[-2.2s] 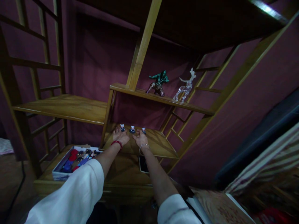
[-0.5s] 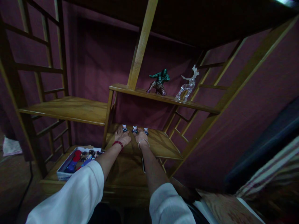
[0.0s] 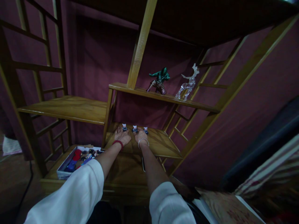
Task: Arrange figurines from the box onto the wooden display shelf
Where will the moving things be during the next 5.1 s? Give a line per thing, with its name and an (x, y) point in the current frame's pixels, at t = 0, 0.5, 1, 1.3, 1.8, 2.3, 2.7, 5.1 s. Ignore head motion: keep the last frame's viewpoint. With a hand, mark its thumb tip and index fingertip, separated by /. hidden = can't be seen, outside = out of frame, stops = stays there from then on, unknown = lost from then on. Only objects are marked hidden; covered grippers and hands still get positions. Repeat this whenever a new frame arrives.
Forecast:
left hand: (129, 135)/(128, 132) (129, 135)/(128, 131) (129, 135)/(128, 131) (129, 135)/(128, 131) (128, 138)/(127, 134) (124, 152)/(125, 144) (114, 178)/(119, 163) (77, 170)/(80, 167)
right hand: (135, 132)/(137, 128) (135, 133)/(137, 129) (135, 133)/(137, 129) (135, 133)/(137, 128) (137, 137)/(138, 133) (134, 146)/(131, 144) (123, 162)/(124, 150) (90, 169)/(87, 165)

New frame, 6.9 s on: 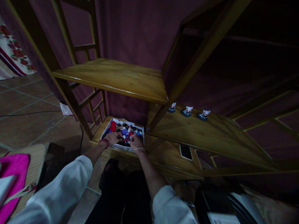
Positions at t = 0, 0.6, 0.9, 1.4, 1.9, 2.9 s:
right hand: (132, 140)/(130, 138) (133, 141)/(132, 134) (133, 140)/(133, 135) (130, 142)/(127, 139) (129, 142)/(124, 140) (133, 141)/(132, 131)

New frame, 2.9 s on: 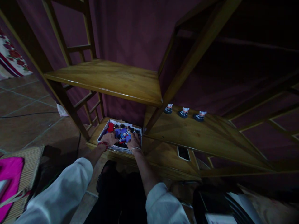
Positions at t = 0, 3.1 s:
left hand: (117, 138)/(116, 136) (113, 133)/(115, 130)
right hand: (130, 142)/(129, 132) (128, 140)/(126, 142)

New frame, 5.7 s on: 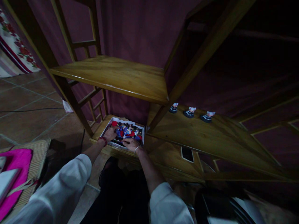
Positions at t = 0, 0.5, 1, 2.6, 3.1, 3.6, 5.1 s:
right hand: (123, 143)/(121, 142) (127, 138)/(125, 136) (128, 137)/(127, 135) (126, 140)/(123, 135) (128, 139)/(125, 136) (131, 139)/(133, 130) (131, 139)/(130, 140)

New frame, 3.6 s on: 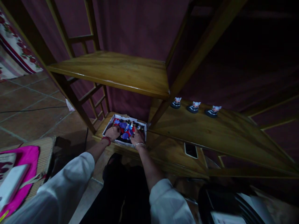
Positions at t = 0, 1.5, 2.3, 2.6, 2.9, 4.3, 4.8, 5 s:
left hand: (120, 130)/(120, 130) (126, 137)/(130, 134) (122, 133)/(123, 129) (123, 134)/(127, 127) (125, 136)/(126, 125) (126, 135)/(127, 133) (124, 131)/(125, 130) (123, 129)/(124, 128)
right hand: (133, 136)/(134, 127) (133, 135)/(132, 137) (134, 136)/(134, 131) (133, 136)/(133, 129) (129, 136)/(130, 132) (133, 137)/(131, 135) (133, 137)/(131, 134) (131, 135)/(130, 132)

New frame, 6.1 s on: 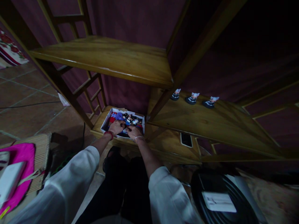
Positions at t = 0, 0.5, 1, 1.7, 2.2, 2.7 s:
left hand: (123, 125)/(125, 123) (123, 127)/(127, 121) (124, 128)/(129, 122) (121, 125)/(120, 118) (124, 127)/(130, 125) unknown
right hand: (127, 128)/(127, 129) (132, 131)/(132, 122) (132, 130)/(132, 120) (131, 130)/(128, 125) (132, 127)/(130, 120) (132, 127)/(131, 125)

